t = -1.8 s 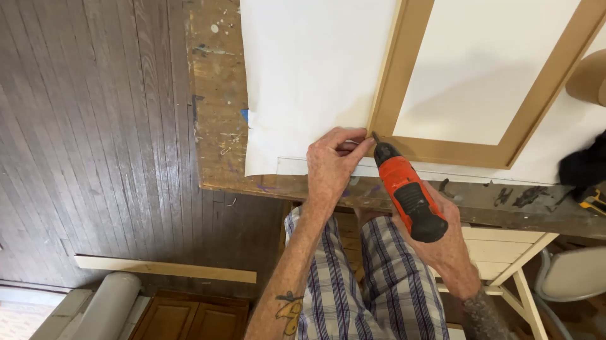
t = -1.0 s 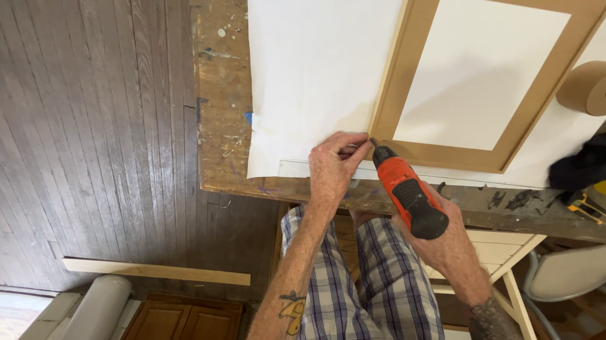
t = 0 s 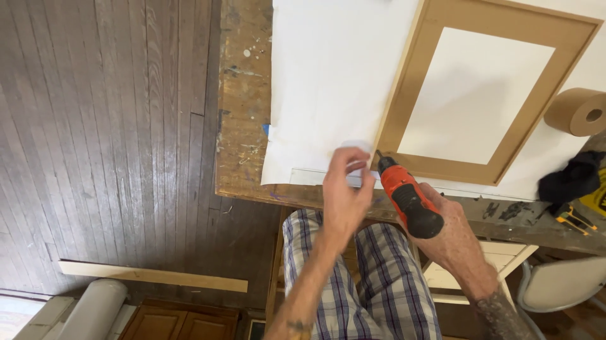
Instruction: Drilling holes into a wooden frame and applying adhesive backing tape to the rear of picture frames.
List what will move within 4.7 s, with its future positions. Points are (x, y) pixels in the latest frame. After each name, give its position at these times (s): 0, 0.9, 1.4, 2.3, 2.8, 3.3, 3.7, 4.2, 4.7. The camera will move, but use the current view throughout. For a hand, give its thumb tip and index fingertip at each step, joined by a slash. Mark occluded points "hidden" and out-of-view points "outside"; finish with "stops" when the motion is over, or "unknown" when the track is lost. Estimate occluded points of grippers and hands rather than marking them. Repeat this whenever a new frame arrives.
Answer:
orange and black cordless drill: (407, 196) (404, 179) (405, 176) (453, 237) (516, 240) (509, 222) (514, 220) (526, 219) (535, 218)
left hand: (367, 172)/(367, 155) (485, 198)/(456, 215) (483, 198)/(456, 212) (378, 156)/(372, 142) (467, 182)/(467, 177) (498, 178)/(492, 179) (502, 174)/(496, 177) stops
right hand: (396, 221)/(413, 189) (411, 182)/(412, 171) (410, 202)/(407, 189) (444, 254)/(446, 239) (508, 253)/(511, 242) (511, 237)/(515, 219) (516, 236)/(520, 222) (528, 234)/(532, 223) (535, 228)/(539, 223)

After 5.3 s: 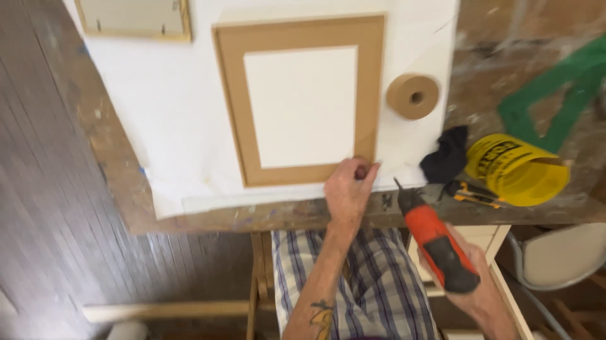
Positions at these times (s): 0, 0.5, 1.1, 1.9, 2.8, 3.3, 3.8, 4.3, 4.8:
orange and black cordless drill: (436, 241) (605, 307) (604, 213) outside outside outside outside stops
yellow glue tub with brush: (517, 170) (517, 170) (517, 170) (517, 170) (557, 50) (583, 29) stops
black cloth: (445, 157) (445, 157) (445, 157) (445, 157) (445, 157) (445, 157) (458, 149) (473, 89) (488, 94)
small cardboard box: hidden outside outside outside outside outside outside (518, 166) (495, 156)
left hand: (377, 165)/(367, 169) (416, 158)/(410, 163) (526, 210)/(511, 176) (502, 228)/(488, 189) (590, 89)/outside outside (523, 186)/(526, 164) (485, 128)/(516, 97) (478, 179)/(485, 138)
right hand: (421, 257)/(423, 233) (574, 283)/(592, 278) (595, 200)/outside outside (581, 195)/outside outside outside (496, 188)/(545, 155) (481, 175)/(523, 143)

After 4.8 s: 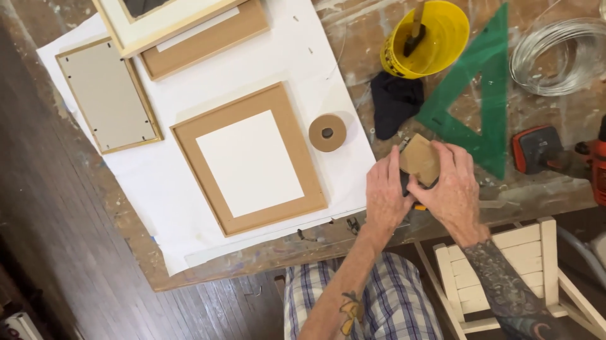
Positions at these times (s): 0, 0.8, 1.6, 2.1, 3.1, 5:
short length of thin wire: (343, 40) (343, 40) (335, 69) (331, 84) (230, 238) (160, 188)
left hand: (416, 185)/(395, 148) (295, 19)/(290, 24) (299, 133)/(293, 125) (225, 211)/(226, 204) (220, 252)/(222, 244) (213, 234)/(211, 229)
right hand: (412, 181)/(432, 143) (443, 181)/(443, 174) (358, 112)/(350, 104) (328, 86)/(327, 77) (214, 252)/(211, 251) unknown

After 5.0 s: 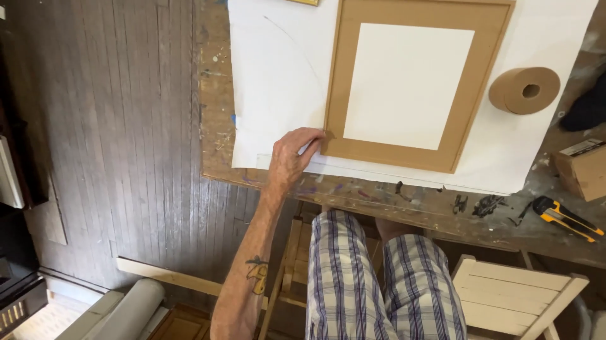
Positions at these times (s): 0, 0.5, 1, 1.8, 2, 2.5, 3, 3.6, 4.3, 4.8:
orange and black cordless drill: hidden hidden (478, 232) (356, 172) (351, 172) (358, 167) (359, 165) (352, 162) (346, 163) outside
short length of thin wire: (305, 59) (290, 67) (280, 91) (276, 91) (277, 91) (275, 89) (275, 90) (275, 88) (276, 87) (320, 96)
left hand: (322, 141)/(327, 135) (325, 136)/(328, 132) (322, 140)/(322, 135) (324, 142)/(322, 136) (326, 142)/(322, 136) (325, 143)/(314, 131) (328, 144)/(314, 133) (327, 141)/(315, 134) (327, 141)/(316, 134) (349, 136)/(339, 123)

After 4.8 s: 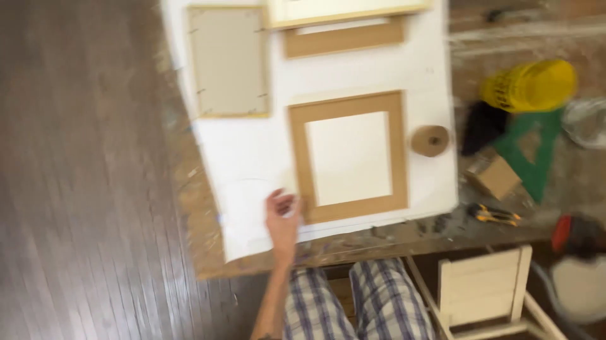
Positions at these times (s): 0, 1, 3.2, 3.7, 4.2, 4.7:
short length of thin wire: (258, 179) hidden (325, 200) (322, 204) (321, 208) (324, 204)
left hand: (295, 202)/(282, 194) (340, 167)/(340, 154) (369, 172)/(369, 168) (369, 173)/(370, 169) (370, 176)/(368, 170) (377, 182)/(378, 177)
right hand: (587, 228)/(577, 232) (526, 176)/(533, 175) (399, 59)/(404, 60) (457, 75)/(413, 51) unknown

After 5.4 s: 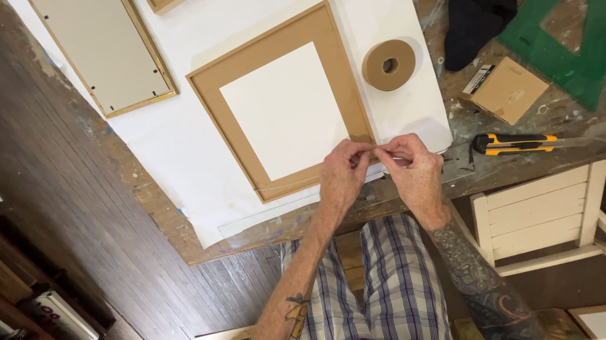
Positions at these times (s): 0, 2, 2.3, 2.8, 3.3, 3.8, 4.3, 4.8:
orange and black cordless drill: hidden outside (431, 198) (416, 189) (414, 181) stops
short length of thin wire: (305, 183) (312, 172) (304, 176) (306, 176) (309, 173) (312, 177) stops
right hand: (376, 152)/(388, 150) (584, 219)/(585, 200) (418, 218)/(430, 211) (403, 214)/(415, 206) (400, 207)/(414, 205) (405, 212)/(422, 208) (401, 201)/(417, 206) (407, 202)/(419, 200)

